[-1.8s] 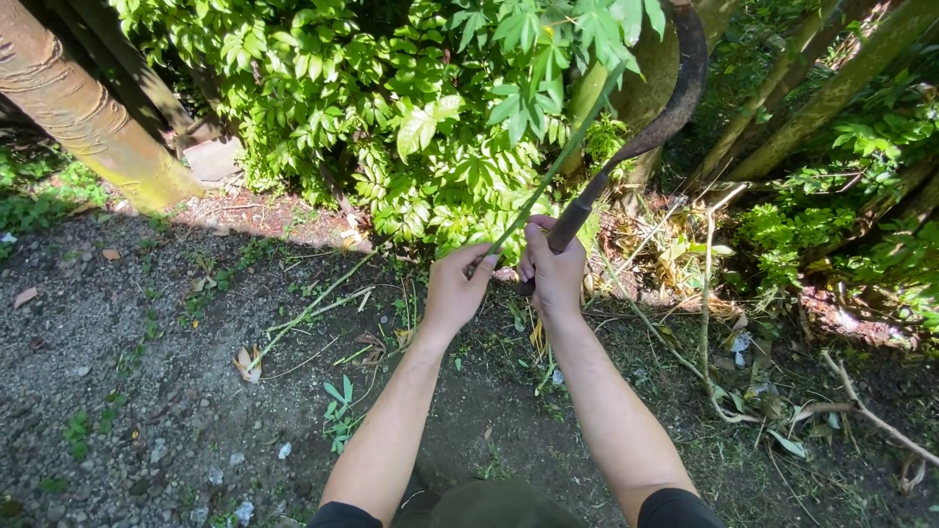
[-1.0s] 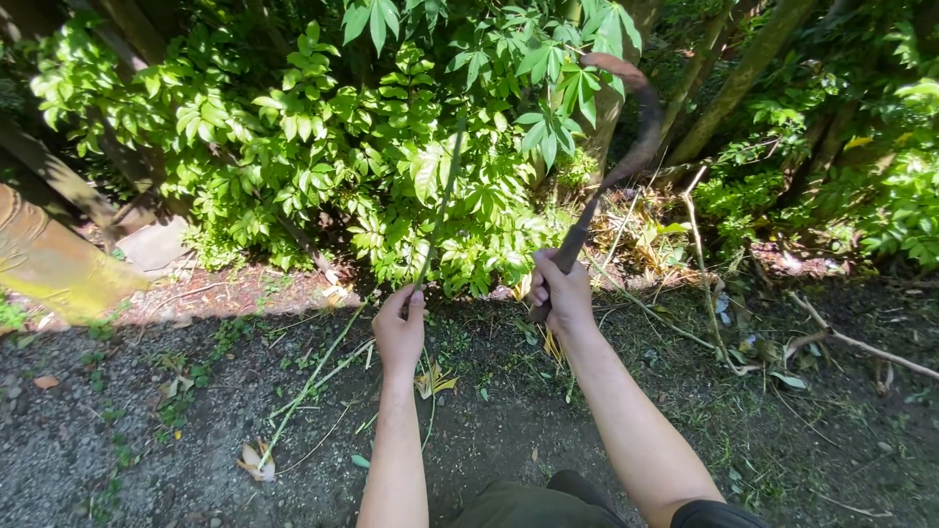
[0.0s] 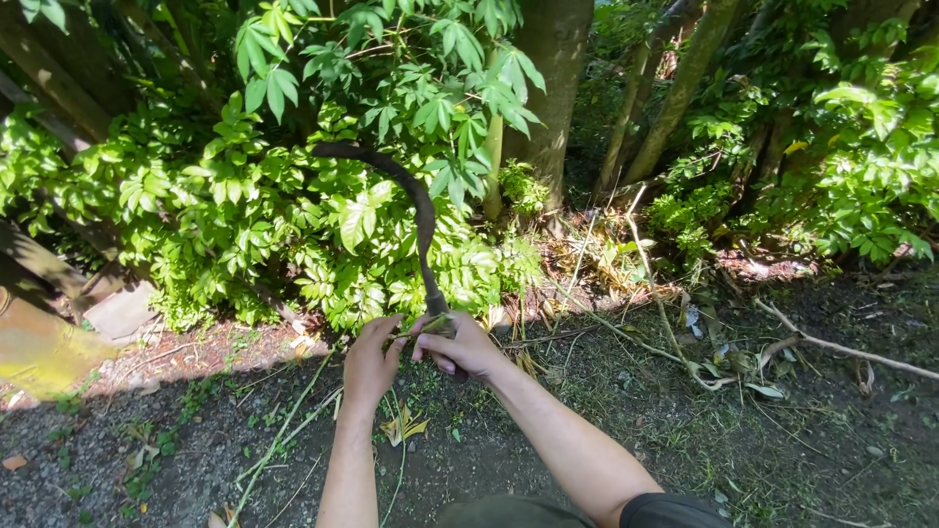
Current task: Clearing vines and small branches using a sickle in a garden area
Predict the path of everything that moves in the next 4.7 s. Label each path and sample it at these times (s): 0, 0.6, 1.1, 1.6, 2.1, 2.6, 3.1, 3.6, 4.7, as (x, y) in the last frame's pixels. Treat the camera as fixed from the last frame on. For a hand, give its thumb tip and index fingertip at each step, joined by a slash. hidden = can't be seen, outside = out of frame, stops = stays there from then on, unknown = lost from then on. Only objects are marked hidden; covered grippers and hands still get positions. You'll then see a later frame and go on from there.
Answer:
curved sickle with wooden handle: (425, 235) (408, 293) (509, 254) (554, 205) (583, 188) (467, 267) (508, 211) (471, 256) (523, 172)
long green plant stem: (418, 329) (439, 357) (482, 242) (536, 233) (554, 228) (472, 214) (471, 208) stops
left hand: (399, 337)/(397, 321) (455, 323)/(468, 330) (473, 303)/(483, 308) (499, 334)/(505, 335) (483, 361)/(488, 351) (436, 332)/(450, 331) (424, 337)/(436, 345) (426, 338)/(433, 333) (422, 337)/(424, 327)
right hand: (418, 338)/(415, 328) (451, 358)/(454, 348) (507, 325)/(508, 312) (511, 294)/(522, 282) (517, 267)/(531, 260) (513, 319)/(514, 306) (572, 250)/(581, 238) (547, 256)/(558, 249) (579, 210)/(596, 205)

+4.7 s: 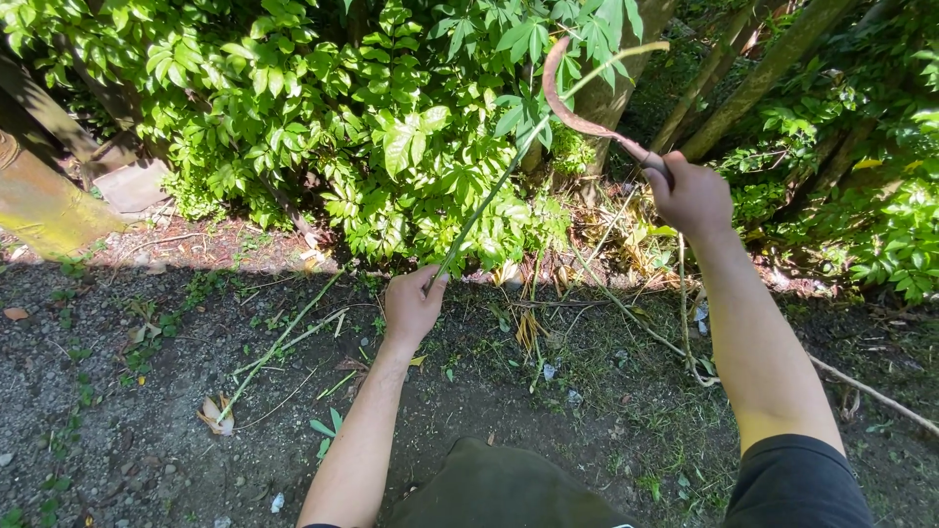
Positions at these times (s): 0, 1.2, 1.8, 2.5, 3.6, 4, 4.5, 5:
curved sickle with wooden handle: (584, 126) (541, 177) (591, 111) (611, 90) (467, 260) (482, 207) (554, 106) (423, 192)
long green plant stem: (525, 147) (517, 137) (523, 140) (524, 148) (457, 145) (478, 148) (475, 142) (375, 129)
left hand: (442, 280)/(446, 272) (446, 266)/(448, 273) (443, 272)/(446, 275) (428, 276)/(433, 280) (419, 284)/(433, 291) (410, 289)/(424, 301) (380, 306)/(392, 315) (305, 284)/(317, 281)
right hand: (636, 181)/(654, 179) (628, 196)/(642, 193) (648, 173)/(666, 174) (651, 160)/(671, 165) (544, 263)/(546, 243) (553, 223)/(561, 209) (579, 171)/(590, 176) (480, 227)/(489, 220)

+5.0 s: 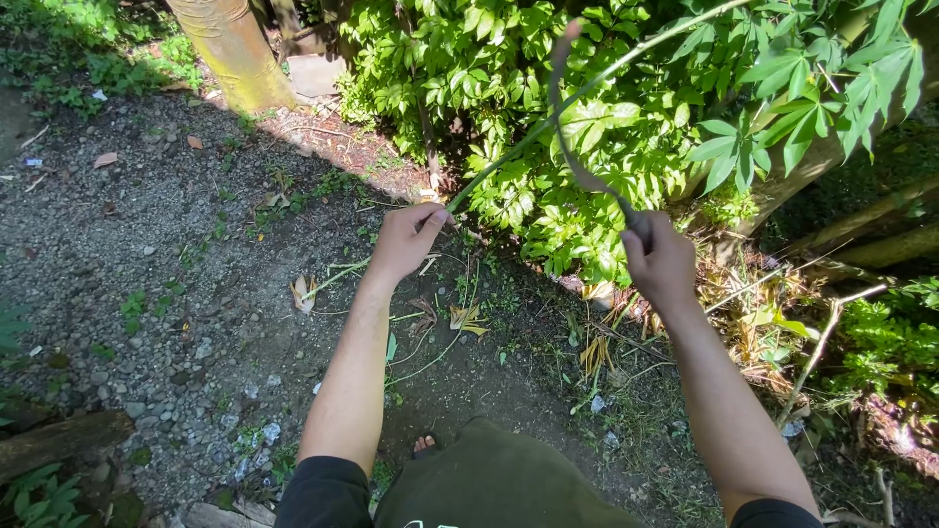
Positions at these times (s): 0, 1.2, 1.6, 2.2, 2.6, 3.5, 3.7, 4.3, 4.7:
curved sickle with wooden handle: (582, 176) (429, 136) (453, 110) (436, 209) (486, 230) (566, 228) (569, 236) (596, 238) (795, 164)
long green plant stem: (575, 97) (433, 199) (429, 74) (481, 104) (541, 144) (621, 156) (629, 167) (626, 195) (609, 219)
left hand: (443, 214)/(454, 216) (370, 198)/(372, 191) (417, 237)/(412, 211) (429, 236)/(434, 250) (451, 243)/(455, 248) (509, 249)/(521, 245) (519, 258)/(529, 262) (525, 263)/(527, 276) (518, 271)/(522, 279)
right hand: (621, 234)/(634, 231) (474, 213)/(488, 204) (432, 201)/(446, 199) (499, 241)/(510, 225) (570, 244)/(577, 227) (645, 264)/(656, 256) (656, 270)/(666, 261) (688, 269)/(699, 260) (816, 234)/(819, 247)

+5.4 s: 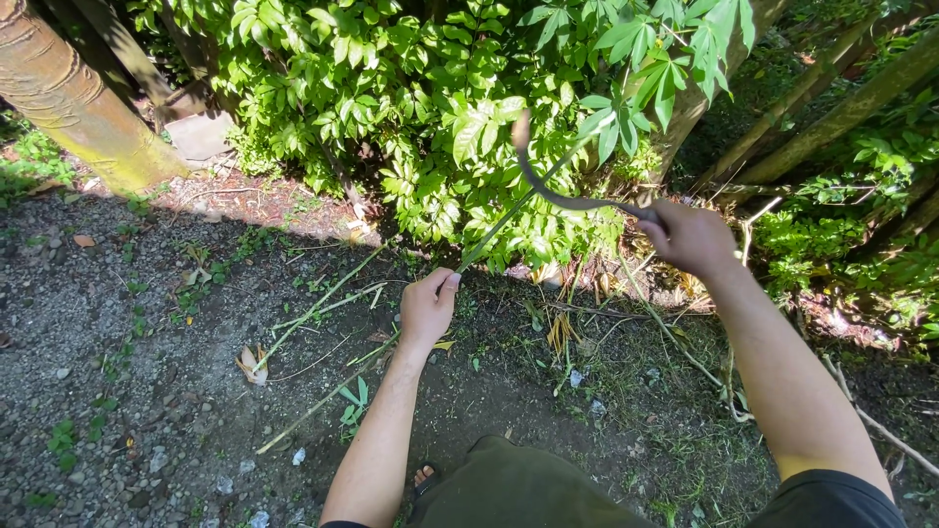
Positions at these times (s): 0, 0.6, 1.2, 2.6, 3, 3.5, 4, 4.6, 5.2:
curved sickle with wooden handle: (569, 202) (586, 199) (526, 244) (500, 258) (600, 151) (499, 247) (689, 139) (643, 118) (685, 116)
long green plant stem: (525, 198) (530, 199) (535, 212) (516, 189) (504, 214) (514, 201) (484, 208) (533, 234) (502, 234)
left hand: (456, 280)/(460, 290) (457, 274)/(459, 275) (465, 273)/(463, 276) (448, 274)/(455, 280) (435, 280)/(436, 275) (447, 273)/(445, 273) (427, 281)/(429, 286) (463, 291)/(461, 293) (432, 295)/(430, 298)
right hand: (637, 226)/(651, 229) (597, 257)/(605, 251) (587, 256)/(598, 246) (572, 259)/(581, 247) (660, 188)/(673, 197) (575, 253)/(586, 249) (687, 190)/(696, 204) (589, 189)/(607, 187) (654, 179)/(653, 194)

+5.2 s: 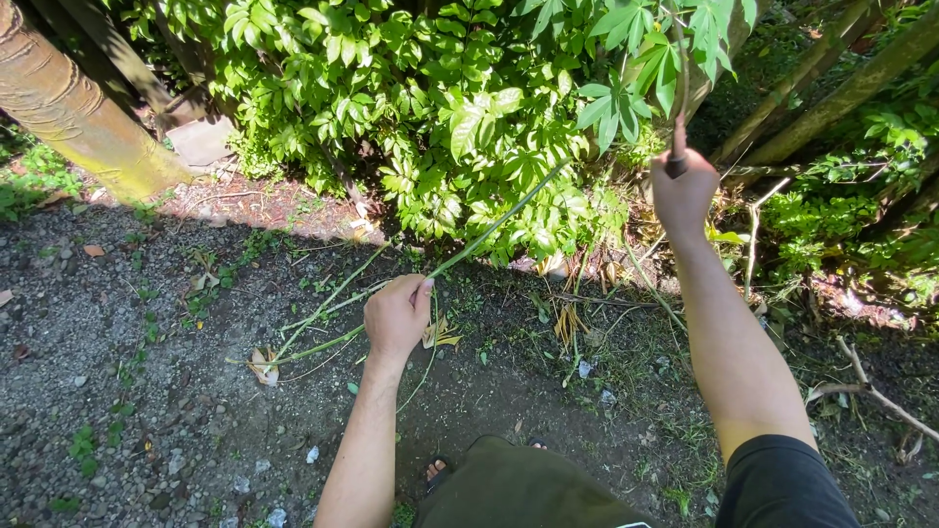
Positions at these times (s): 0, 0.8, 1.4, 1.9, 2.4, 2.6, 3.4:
curved sickle with wooden handle: (682, 95) (660, 112) (641, 96) (558, 166) (485, 237) (476, 239) (344, 241)
long green plant stem: (499, 223) (526, 236) (449, 189) (476, 161) (491, 159) (479, 158) (270, 212)
left hand: (430, 287)/(429, 290) (443, 295)/(450, 300) (405, 277)/(419, 277) (435, 265)/(448, 251) (444, 266)/(442, 245) (436, 265)/(435, 253) (290, 319)/(293, 305)
right hand: (652, 162)/(651, 177) (594, 193)/(601, 187) (641, 191)/(641, 161) (575, 224)/(582, 216) (532, 274)/(534, 263) (519, 280)/(518, 272) (391, 298)/(384, 285)

